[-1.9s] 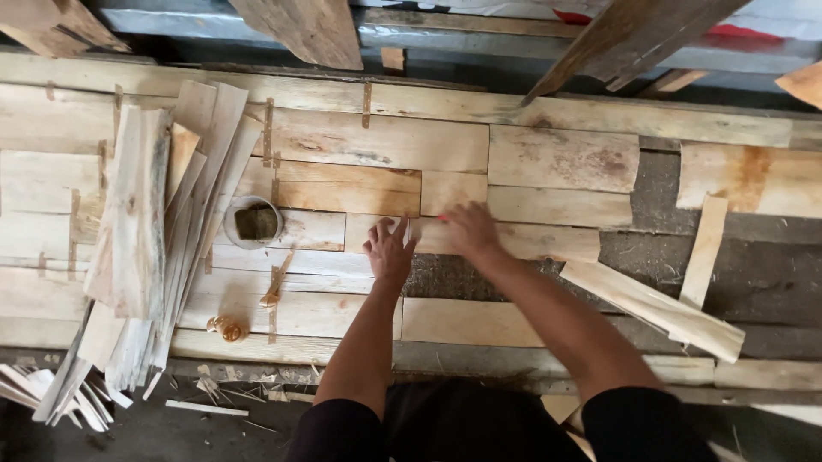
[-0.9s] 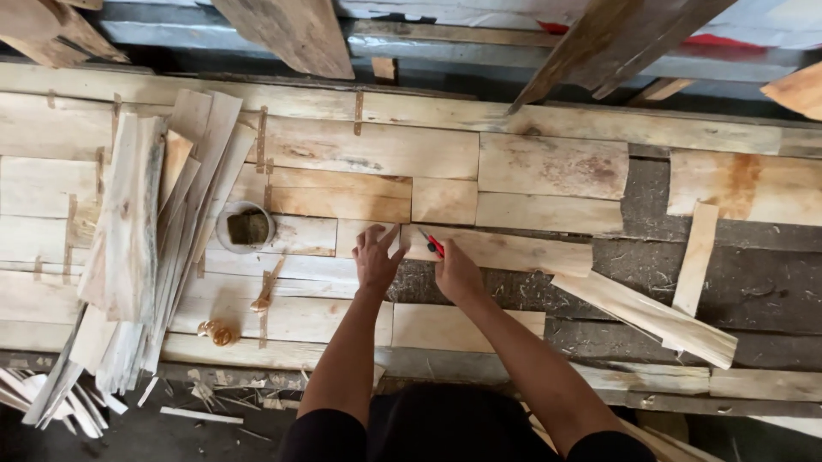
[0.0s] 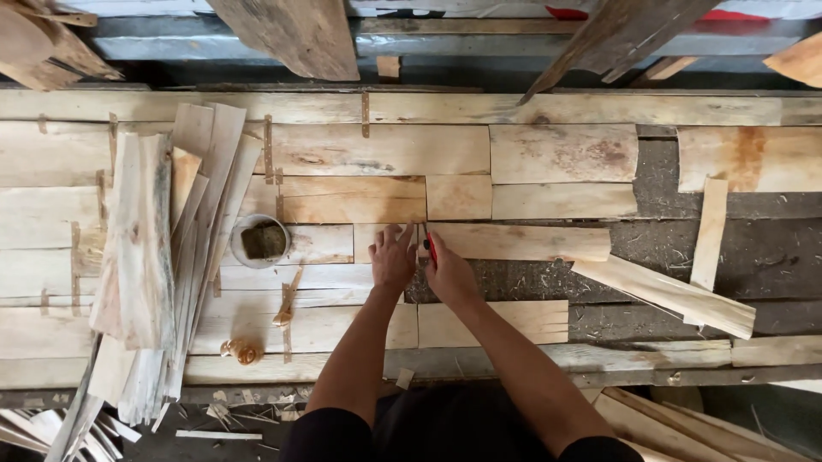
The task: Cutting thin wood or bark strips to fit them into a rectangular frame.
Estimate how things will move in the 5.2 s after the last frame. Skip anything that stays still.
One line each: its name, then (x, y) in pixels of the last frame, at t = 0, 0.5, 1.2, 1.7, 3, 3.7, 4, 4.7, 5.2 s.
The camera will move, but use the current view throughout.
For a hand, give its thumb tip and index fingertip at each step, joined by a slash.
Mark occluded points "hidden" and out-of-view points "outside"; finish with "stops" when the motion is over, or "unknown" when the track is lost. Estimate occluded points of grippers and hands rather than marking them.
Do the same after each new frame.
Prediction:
red utility knife: (430, 248) (427, 248) (423, 249) (423, 249) (453, 243) (461, 250) stops
right hand: (429, 262)/(434, 229) (426, 262)/(431, 228) (423, 259)/(427, 229) (422, 261)/(428, 229) (449, 258)/(458, 227) (426, 237)/(438, 218) (418, 235)/(423, 223) stops

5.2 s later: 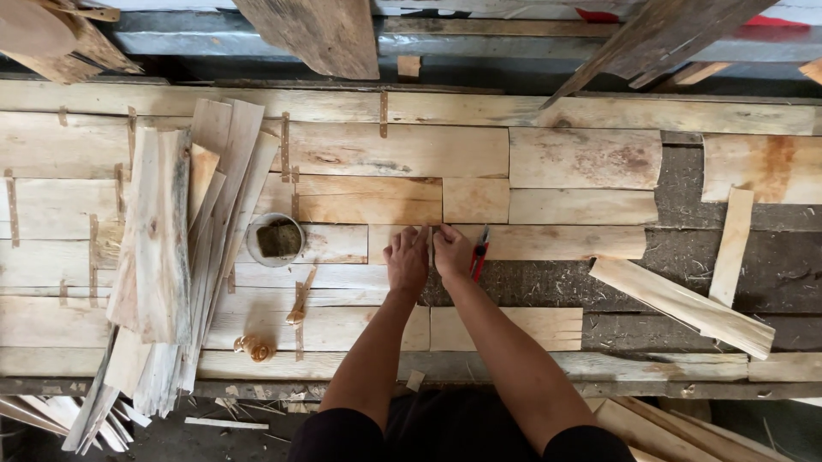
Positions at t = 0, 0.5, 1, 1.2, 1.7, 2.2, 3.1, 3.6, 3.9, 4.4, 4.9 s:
red utility knife: (479, 257) (479, 257) (479, 257) (479, 257) (479, 257) (479, 257) (481, 265) (475, 238) (466, 230) (479, 236) (472, 230)
left hand: (425, 248)/(426, 225) (425, 249)/(426, 225) (425, 254)/(428, 226) (425, 255)/(429, 225) (426, 252)/(427, 227) (425, 249)/(428, 225) (442, 224)/(430, 224) (431, 222)/(428, 223) stops
right hand: (437, 230)/(443, 223) (436, 227)/(441, 229) (436, 225)/(443, 229) (437, 226)/(441, 231) (430, 230)/(439, 228) (435, 227)/(441, 224) (466, 256)/(490, 240) (462, 246)/(468, 224) (461, 239)/(455, 217) stops

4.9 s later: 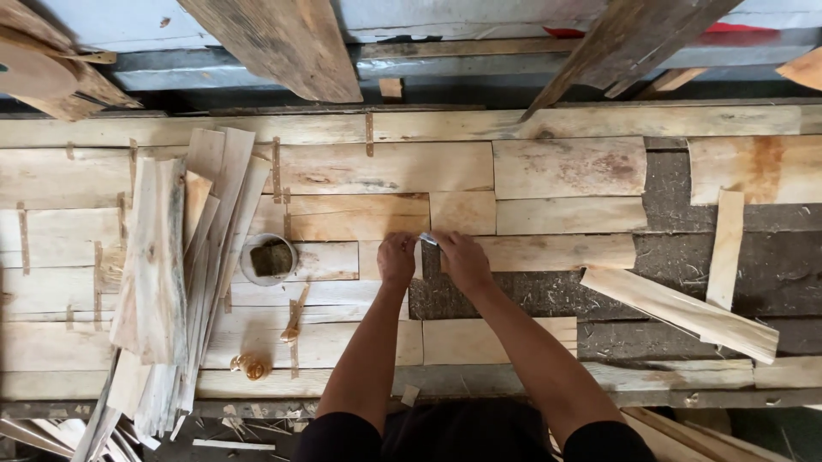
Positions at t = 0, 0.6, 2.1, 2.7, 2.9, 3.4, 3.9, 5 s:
red utility knife: (444, 244) (452, 245) (441, 248) (440, 254) (435, 251) (439, 255) (449, 259) (463, 243)
left hand: (415, 237)/(412, 237) (413, 236)/(413, 237) (406, 233)/(404, 235) (411, 233)/(408, 236) (410, 234)/(408, 236) (407, 231)/(406, 236) (405, 255)/(406, 248) (414, 266)/(410, 240)
right hand: (444, 254)/(434, 232) (446, 251)/(432, 231) (448, 255)/(435, 234) (434, 263)/(438, 244) (432, 259)/(433, 238) (440, 264)/(435, 243) (451, 275)/(453, 252) (445, 252)/(433, 242)

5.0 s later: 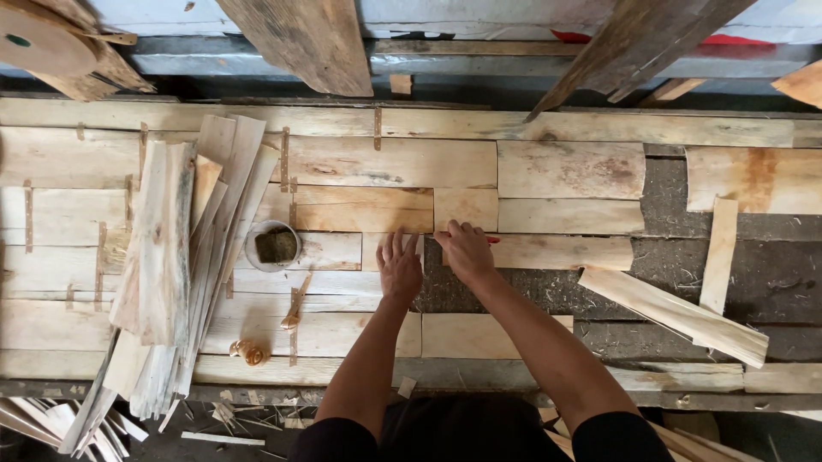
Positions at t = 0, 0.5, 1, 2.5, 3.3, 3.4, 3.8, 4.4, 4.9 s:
red utility knife: (467, 237) (467, 240) (459, 250) (470, 284) stops
left hand: (417, 258)/(415, 232) (417, 259)/(415, 232) (422, 271)/(411, 233) (411, 265)/(415, 234) (432, 256)/(434, 246) (444, 249)/(436, 252) (450, 245)/(442, 246) (431, 249)/(424, 247) (432, 258)/(425, 237)
right hand: (449, 245)/(438, 235) (446, 244)/(438, 230) (462, 259)/(457, 244) (476, 261)/(475, 235) (471, 264)/(470, 235) (471, 264)/(469, 237) (471, 264)/(471, 239) (459, 261)/(458, 240) (459, 260)/(458, 239)

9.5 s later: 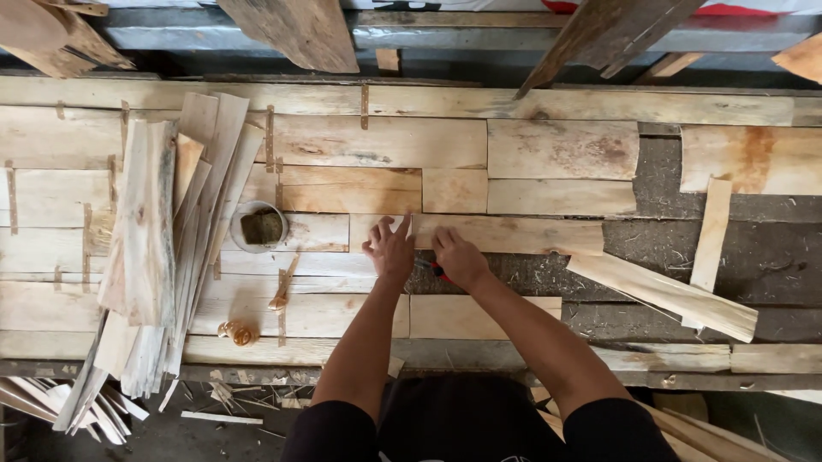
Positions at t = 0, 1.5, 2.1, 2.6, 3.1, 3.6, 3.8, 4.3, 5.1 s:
red utility knife: (439, 269) (439, 269) (439, 269) (439, 269) (439, 269) (439, 269) (439, 269) (439, 270) (462, 283)
left hand: (413, 239)/(409, 212) (415, 242)/(410, 214) (411, 243)/(406, 226) (392, 240)/(392, 219) (408, 267)/(408, 252) (406, 288)/(409, 282) (408, 295)/(408, 288) (423, 305)/(422, 299) (400, 302)/(398, 292)
right hand: (443, 252)/(438, 235) (435, 242)/(426, 217) (441, 243)/(431, 223) (444, 247)/(434, 230) (445, 254)/(441, 235) (458, 290)/(462, 288) (459, 297)/(461, 284) (449, 273)/(450, 256) (457, 282)/(462, 270)

